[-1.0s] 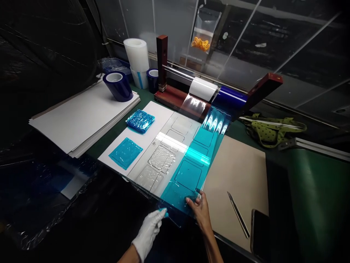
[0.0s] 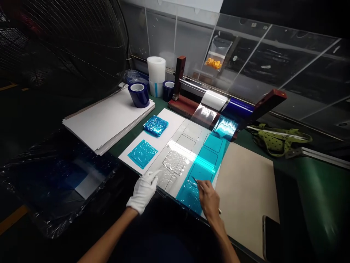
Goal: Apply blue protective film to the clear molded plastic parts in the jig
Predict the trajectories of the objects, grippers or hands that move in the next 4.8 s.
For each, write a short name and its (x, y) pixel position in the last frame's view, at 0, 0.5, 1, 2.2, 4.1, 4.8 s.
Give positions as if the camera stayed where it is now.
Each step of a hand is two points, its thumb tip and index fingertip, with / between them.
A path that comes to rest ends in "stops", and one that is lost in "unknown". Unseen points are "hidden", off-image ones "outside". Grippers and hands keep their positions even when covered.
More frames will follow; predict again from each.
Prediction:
slim metal craft knife: (207, 195) (171, 168) (188, 182) (181, 178) (238, 219) (220, 190)
left hand: (156, 178)/(159, 173) (152, 169)/(159, 165) (150, 189)/(155, 170) (143, 171)/(154, 177) (199, 164)/(196, 159) (183, 188)/(185, 180)
right hand: (199, 184)/(197, 181) (168, 164)/(167, 167) (184, 176)/(183, 180) (175, 170)/(173, 173) (225, 205)/(222, 203) (207, 182)/(204, 185)

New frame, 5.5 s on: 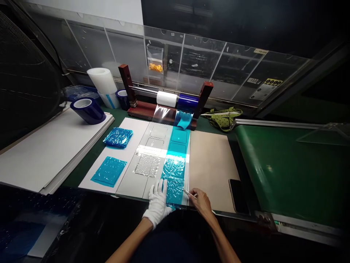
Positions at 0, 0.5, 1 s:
slim metal craft knife: (198, 201) (181, 227) (159, 216)
plastic part covered in blue film: (174, 191) (166, 204) (114, 183)
left hand: (173, 207)/(164, 181) (160, 221)/(155, 190) (99, 174)/(100, 175)
right hand: (191, 195)/(190, 196) (170, 210)/(175, 209) (153, 202)/(157, 198)

